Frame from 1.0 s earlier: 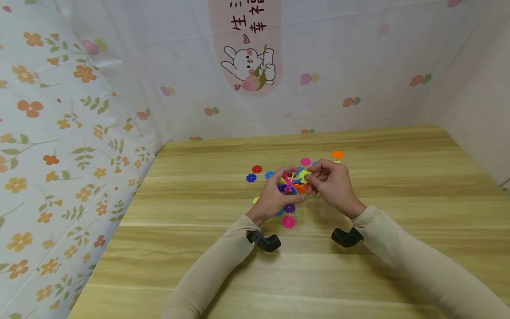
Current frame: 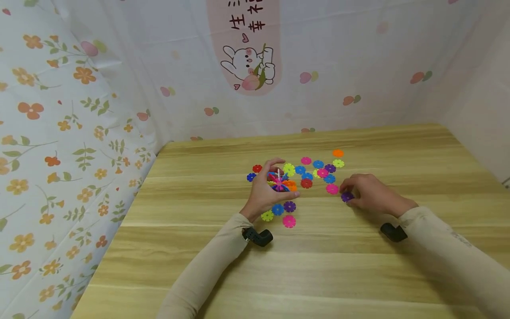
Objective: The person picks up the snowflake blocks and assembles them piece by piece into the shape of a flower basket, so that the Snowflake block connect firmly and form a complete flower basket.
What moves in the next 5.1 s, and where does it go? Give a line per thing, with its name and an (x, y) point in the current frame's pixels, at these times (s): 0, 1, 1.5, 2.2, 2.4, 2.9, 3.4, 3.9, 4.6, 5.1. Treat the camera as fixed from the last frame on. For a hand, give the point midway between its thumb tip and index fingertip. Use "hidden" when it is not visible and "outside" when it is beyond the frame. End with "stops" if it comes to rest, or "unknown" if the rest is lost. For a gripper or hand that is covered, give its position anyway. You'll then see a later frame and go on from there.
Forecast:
multicolored snowflake block assembly: (280, 182) (281, 185) (283, 185) (283, 186) (283, 186) (283, 186) (290, 202) (289, 194) stops
yellow snowflake block: (289, 169) (290, 174) (288, 172) (288, 173) (289, 174) (288, 174) (289, 186) (279, 178) (284, 180) (285, 180)
purple snowflake block: (347, 196) (337, 191) (308, 179) (301, 179) (300, 181) (299, 182) (301, 180) (303, 178) (299, 179) (299, 182)
right hand: (347, 200) (336, 194) (313, 176) (301, 178) (302, 179) (301, 182) (304, 179) (307, 175) (303, 176) (303, 180)

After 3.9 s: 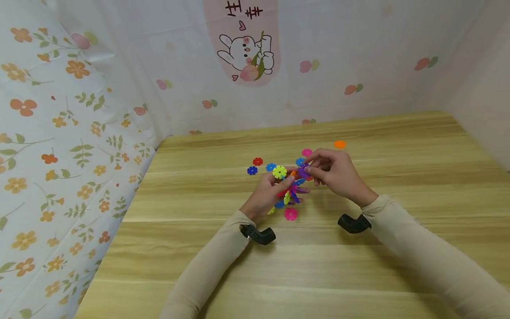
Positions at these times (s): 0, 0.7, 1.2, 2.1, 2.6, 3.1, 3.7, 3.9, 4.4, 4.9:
purple snowflake block: (304, 171) (300, 173) (300, 175) (300, 179) (293, 173) (286, 173) (289, 174) (289, 172) stops
pink snowflake block: hidden hidden hidden hidden (333, 180) (327, 178) (305, 172) (301, 172) stops
right hand: (308, 168) (304, 169) (304, 173) (315, 168) (335, 183) (329, 182) (306, 171) (304, 170) (304, 175) (304, 170)

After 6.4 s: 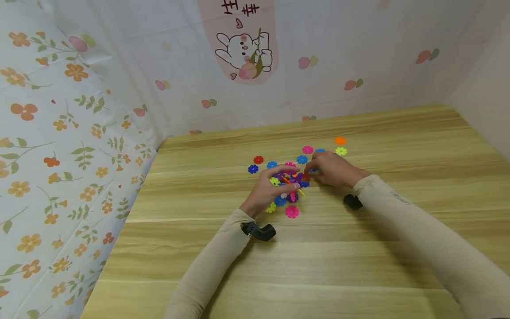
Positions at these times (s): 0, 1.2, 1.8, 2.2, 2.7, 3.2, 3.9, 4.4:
yellow snowflake block: (274, 182) (270, 178) (272, 180) (273, 179) (276, 188) (280, 193) stops
pink snowflake block: (290, 166) (286, 164) (287, 167) (289, 168) (283, 169) (280, 171) (277, 175) (276, 176)
red snowflake block: (307, 176) (302, 166) (298, 169) (300, 171) (294, 166) (292, 166) stops
light blue snowflake block: (330, 167) (330, 167) (330, 167) (330, 167) (330, 167) (329, 165) (314, 167) (303, 166)
left hand: (302, 178) (295, 169) (298, 169) (299, 168) (293, 169) (297, 171) stops
right hand: (312, 177) (306, 163) (302, 168) (303, 169) (335, 166) (331, 167) (316, 164) (305, 166)

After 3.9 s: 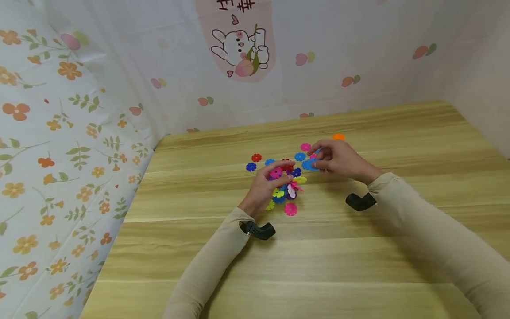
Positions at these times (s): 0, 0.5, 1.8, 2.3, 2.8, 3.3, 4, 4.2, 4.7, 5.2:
yellow snowflake block: (277, 192) (278, 193) (278, 194) (281, 195) (279, 193) (289, 191) (286, 188) (284, 190) stops
red snowflake block: (287, 165) (286, 166) (287, 166) (288, 168) (286, 167) (282, 164) (277, 163) (276, 163) (274, 162) (271, 163)
light blue snowflake block: (312, 164) (301, 164) (302, 165) (300, 165) (299, 166) (294, 159) (288, 157) (287, 159) (285, 159) (282, 158)
right hand: (314, 162) (303, 163) (304, 163) (303, 167) (305, 157) (311, 166) (308, 170) (307, 172) (311, 174) (308, 163)

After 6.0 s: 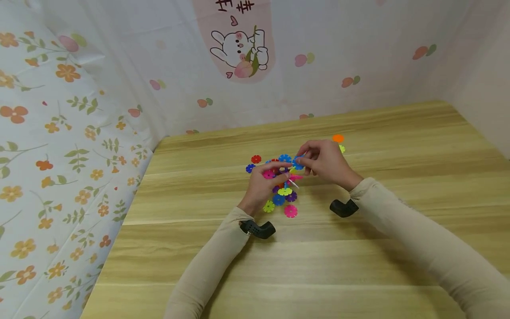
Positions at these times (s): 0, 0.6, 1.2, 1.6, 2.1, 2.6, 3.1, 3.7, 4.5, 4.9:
yellow snowflake block: (284, 191) (287, 191) (304, 194) (298, 190) (299, 191) (298, 194) (298, 192) (298, 191) (297, 190) (300, 185)
pink snowflake block: (269, 174) (270, 174) (275, 185) (278, 192) stops
red snowflake block: (274, 164) (275, 169) (278, 177) (271, 177) (271, 177) (271, 178) (271, 177) (271, 177) (271, 175) (273, 179)
light blue snowflake block: (284, 159) (286, 159) (285, 167) (279, 172) (278, 172) (277, 174) (277, 173) (275, 173) (275, 170) (272, 174)
light blue snowflake block: (298, 163) (297, 165) (297, 164) (289, 162) (288, 163) (288, 165) (287, 163) (285, 164) (286, 162) (281, 163)
yellow snowflake block: (341, 148) (341, 148) (341, 148) (340, 148) (338, 149) (341, 154) (313, 165) (297, 167) (298, 168) (292, 164)
right hand: (300, 160) (301, 162) (306, 165) (335, 153) (342, 150) (343, 153) (319, 160) (300, 165) (304, 159) (320, 156)

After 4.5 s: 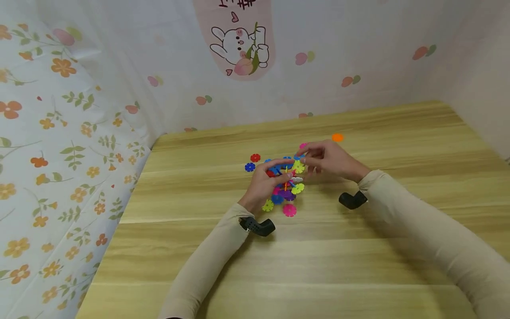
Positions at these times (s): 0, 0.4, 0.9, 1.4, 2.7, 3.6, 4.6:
multicolored snowflake block assembly: (286, 180) (287, 179) (287, 178) (286, 177) (285, 177) (287, 179) (291, 168)
yellow snowflake block: (297, 189) (300, 184) (303, 181) (301, 175) (300, 173) (302, 178) (307, 161)
purple snowflake block: (287, 194) (292, 193) (295, 191) (297, 186) (295, 184) (299, 190) (305, 177)
pink snowflake block: (277, 191) (280, 192) (282, 192) (285, 192) (284, 191) (288, 194) (296, 184)
red snowflake block: (271, 174) (273, 178) (276, 183) (278, 189) (278, 186) hidden (283, 182)
light blue snowflake block: (286, 161) (281, 161) (279, 162) (275, 168) (274, 167) (276, 168) (277, 158)
yellow snowflake block: (298, 167) (292, 163) (293, 162) (286, 160) (285, 161) (285, 164) (287, 151)
yellow snowflake block: (319, 159) (319, 159) (318, 159) (323, 160) (297, 161) (294, 166) (300, 154)
left hand: (297, 168) (293, 170) (292, 168) (293, 170) (291, 161) (295, 164) (292, 150)
right hand: (304, 158) (320, 155) (320, 159) (323, 160) (299, 160) (301, 167) (294, 162)

